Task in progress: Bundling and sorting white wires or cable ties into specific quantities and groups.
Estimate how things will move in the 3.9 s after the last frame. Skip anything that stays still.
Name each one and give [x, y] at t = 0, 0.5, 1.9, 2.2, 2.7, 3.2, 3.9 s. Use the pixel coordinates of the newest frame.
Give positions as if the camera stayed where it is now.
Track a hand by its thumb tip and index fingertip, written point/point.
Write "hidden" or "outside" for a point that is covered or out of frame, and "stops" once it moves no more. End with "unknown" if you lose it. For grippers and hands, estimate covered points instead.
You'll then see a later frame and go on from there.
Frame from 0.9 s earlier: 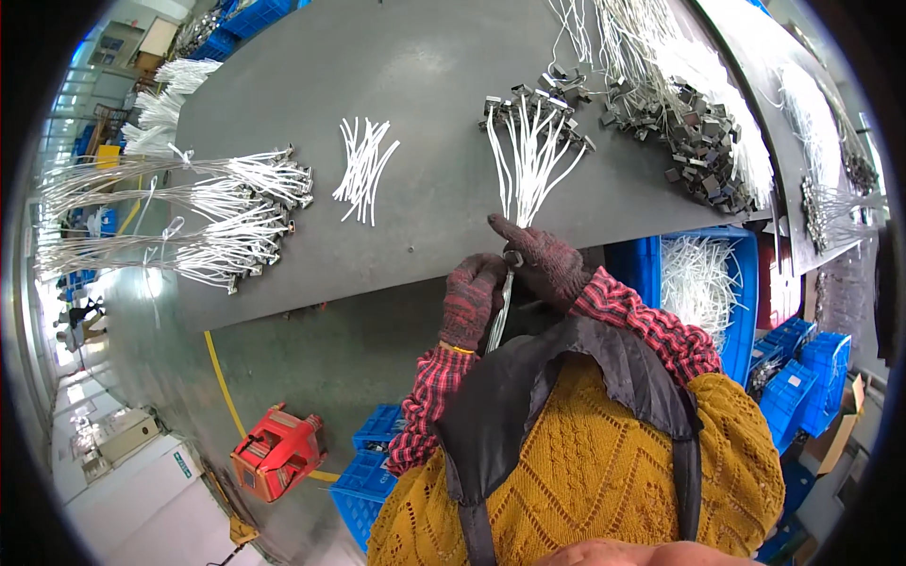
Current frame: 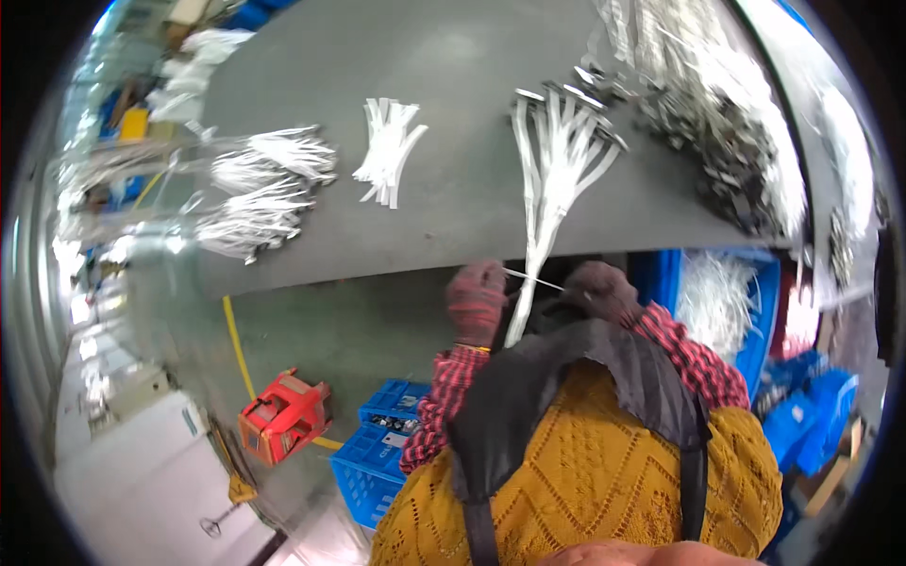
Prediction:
tied bundle of white wires with metal ends: [541, 233] [453, 226] [217, 123] [203, 136] [167, 111] [174, 121] [174, 121]
large bunch of tied white wire bundles: [219, 191] [219, 191] [219, 191] [204, 156] [159, 127] [164, 132] [164, 132]
left hand: [499, 280]/[496, 267] [297, 326]/[306, 317] [177, 199]/[143, 182] [163, 153]/[151, 139] [132, 131]/[134, 117] [142, 179]/[146, 172] [340, 177]/[346, 174]
right hand: [573, 296]/[566, 288] [525, 137]/[510, 125] [162, 175]/[139, 96] [129, 171]/[122, 125] [105, 142]/[104, 128] [156, 101]/[167, 83] [516, 356]/[519, 346]

